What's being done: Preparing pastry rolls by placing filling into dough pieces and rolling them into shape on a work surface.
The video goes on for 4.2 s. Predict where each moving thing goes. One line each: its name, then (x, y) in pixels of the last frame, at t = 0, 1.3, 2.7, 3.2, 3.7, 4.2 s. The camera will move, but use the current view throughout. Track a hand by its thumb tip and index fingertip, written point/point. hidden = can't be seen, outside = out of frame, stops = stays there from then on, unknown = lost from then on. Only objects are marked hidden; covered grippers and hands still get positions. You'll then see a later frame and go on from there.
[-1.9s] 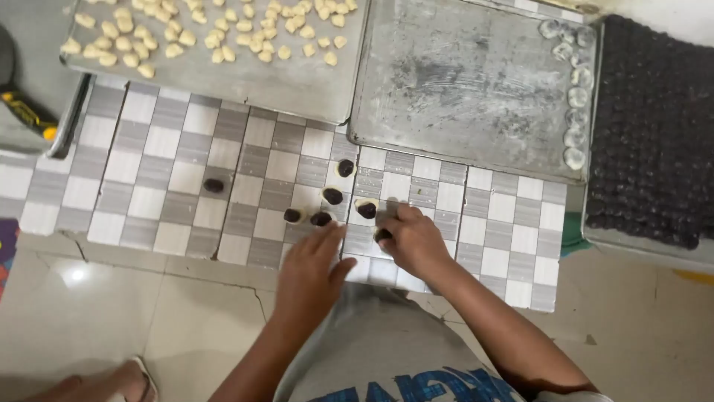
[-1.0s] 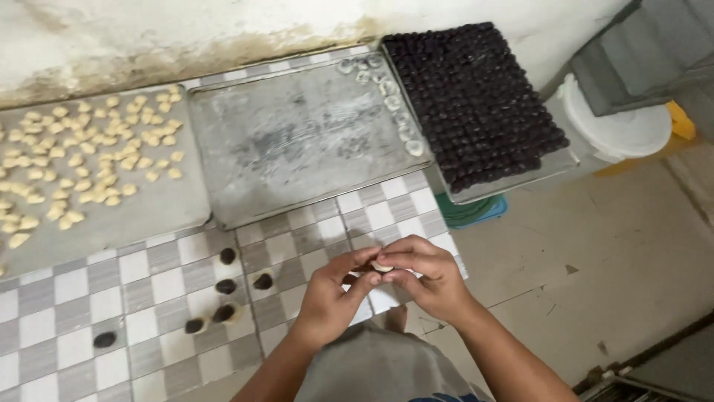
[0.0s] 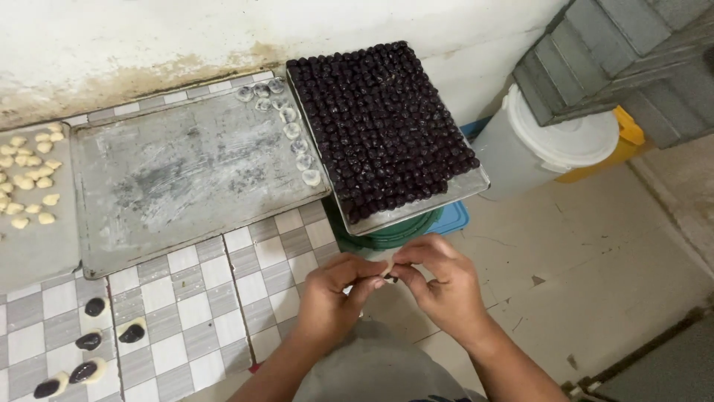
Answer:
dough piece with dark filling: (388, 272) (296, 272) (321, 255) (301, 237) (285, 192) (271, 191)
left hand: (381, 278)/(385, 266) (291, 277)/(300, 261) (309, 262)/(319, 253) (235, 278)/(243, 269) (229, 282)/(234, 265) (200, 286)/(202, 270)
right hand: (394, 264)/(394, 259) (274, 298)/(282, 242) (321, 265)/(325, 248) (303, 252)/(306, 222) (294, 201)/(291, 184) (255, 157)/(266, 127)

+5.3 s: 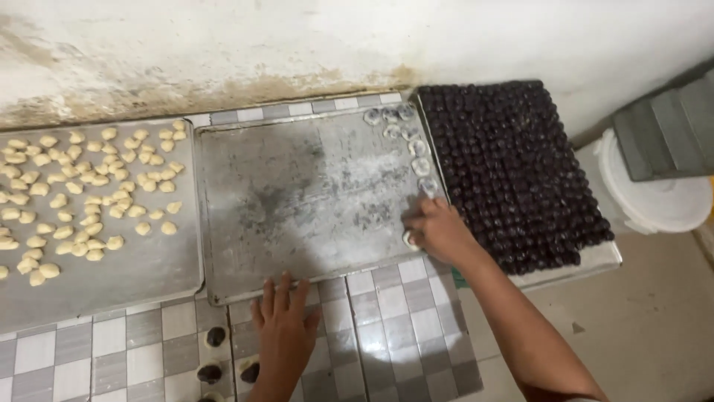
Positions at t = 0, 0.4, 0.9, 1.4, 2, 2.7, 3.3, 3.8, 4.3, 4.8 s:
dough piece with dark filling: (411, 239) (410, 246) (404, 220) (356, 134) stops
left hand: (316, 312)/(306, 282) (315, 313)/(305, 283) (327, 307)/(308, 284) (326, 303)/(309, 279) (333, 300)/(319, 279) (336, 304)/(324, 277) (338, 299)/(326, 276) (338, 299)/(329, 275) (344, 293)/(334, 272) (342, 291)/(335, 264)
right hand: (413, 238)/(404, 224) (412, 245)/(414, 246) (408, 216)/(391, 215) (408, 116)/(403, 102) (415, 134)/(411, 129) (413, 127)/(411, 114) (424, 140)/(416, 127) (416, 155)/(415, 151) (421, 149)/(418, 146) (426, 143)/(420, 132)

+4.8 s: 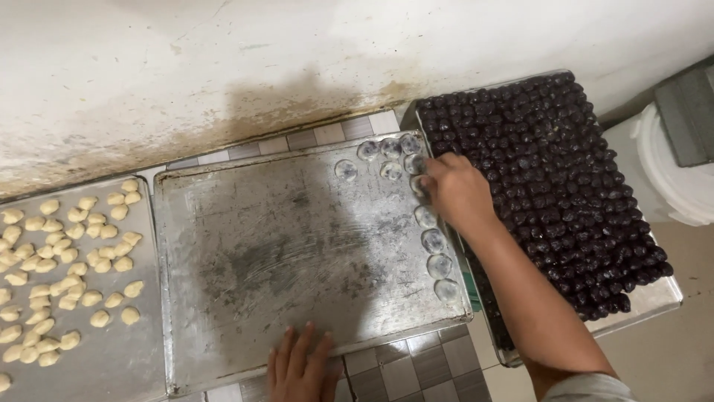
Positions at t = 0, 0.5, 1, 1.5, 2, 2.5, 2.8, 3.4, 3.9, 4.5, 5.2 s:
left hand: (341, 365)/(330, 335) (389, 229)/(384, 206) (394, 177)/(382, 172) (422, 223)/(410, 211) (411, 221)/(409, 205) (434, 241)/(430, 236) (431, 241)/(434, 225) (427, 259)/(421, 246) (438, 256)/(439, 238) (452, 257)/(427, 251) (447, 266)/(435, 258)
right hand: (429, 177)/(421, 164) (426, 226)/(430, 208) (428, 216)/(427, 204) (432, 218)/(433, 197) (432, 236)/(445, 193) (438, 247)/(440, 227) (437, 249)/(440, 237) (440, 244)/(452, 219) (422, 356)/(431, 310) (477, 398)/(492, 351) outside/(555, 367)

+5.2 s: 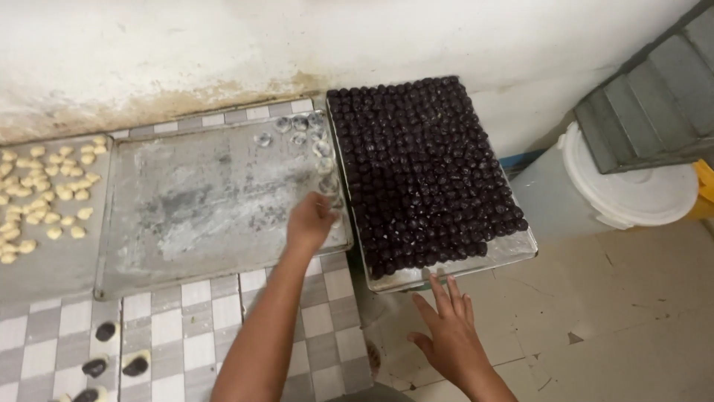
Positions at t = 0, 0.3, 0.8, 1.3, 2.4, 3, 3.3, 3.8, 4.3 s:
flattened filled pastry: (299, 138) (299, 138) (299, 138) (298, 138) (330, 232) stops
left hand: (335, 212)/(328, 207) (319, 218)/(321, 216) (280, 208)/(275, 196) (309, 135)/(298, 145) (306, 275)/(306, 261) (301, 268)/(301, 261) (256, 189)/(255, 177) (269, 144)/(263, 140) (259, 124)/(261, 127)
right hand: (411, 334)/(414, 296) (385, 310)/(389, 272) (310, 261)/(322, 221) (337, 311)/(358, 268) (305, 276)/(331, 238) (302, 247)/(332, 209) (304, 223)/(329, 186) (283, 157)/(306, 129) (263, 149)/(275, 115)

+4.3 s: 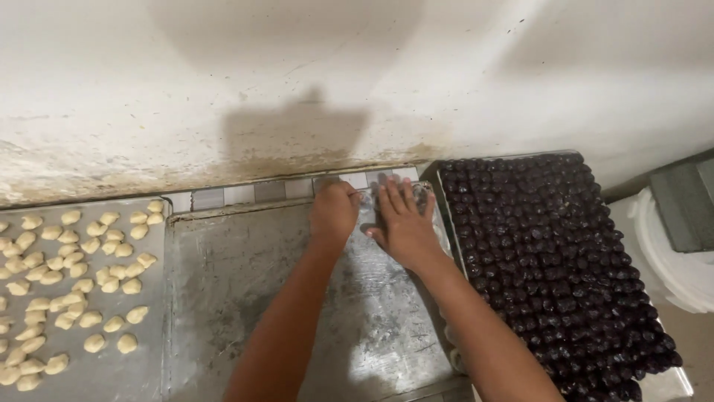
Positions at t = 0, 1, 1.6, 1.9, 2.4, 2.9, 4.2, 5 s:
dough piece with dark filling: (356, 199) (342, 205) (360, 209) stops
left hand: (357, 196)/(355, 198) (345, 206)/(343, 200) (325, 227)/(314, 200) outside outside outside outside outside
right hand: (366, 233)/(380, 190) (378, 218)/(399, 182) (418, 229)/(448, 181) outside/(487, 325) outside outside outside outside

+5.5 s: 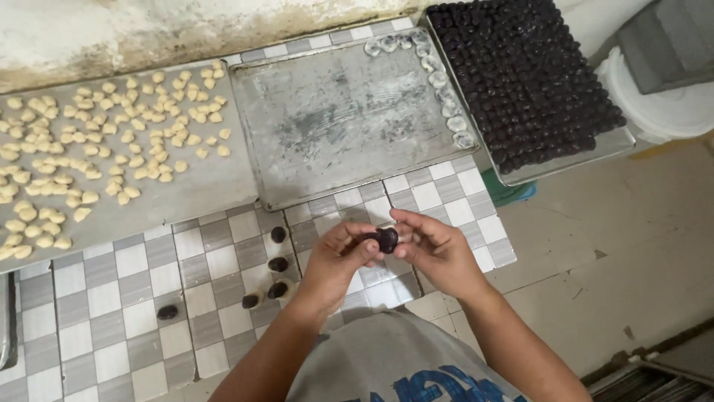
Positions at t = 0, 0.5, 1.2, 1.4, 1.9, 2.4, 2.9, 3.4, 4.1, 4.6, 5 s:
dough piece with dark filling: (386, 239) (404, 235) (407, 234) (394, 237) (406, 244) (409, 232) (406, 234) (412, 228) (434, 228) (451, 209) (443, 209)
left hand: (377, 242)/(376, 228) (396, 249)/(393, 230) (400, 248)/(395, 232) (401, 247)/(387, 222) (403, 255)/(398, 225) (400, 254)/(396, 223) (392, 231)/(399, 219) (400, 227)/(405, 224) (421, 218)/(431, 237) (415, 212)/(423, 227) (397, 221)/(399, 228)
right hand: (394, 252)/(392, 216) (406, 238)/(405, 210) (411, 233)/(408, 219) (411, 248)/(399, 225) (409, 242)/(403, 235) (419, 233)/(410, 223) (420, 233)/(404, 223) (419, 235)/(417, 228) (434, 235)/(433, 223) (445, 223)/(447, 213) (440, 223)/(446, 205)

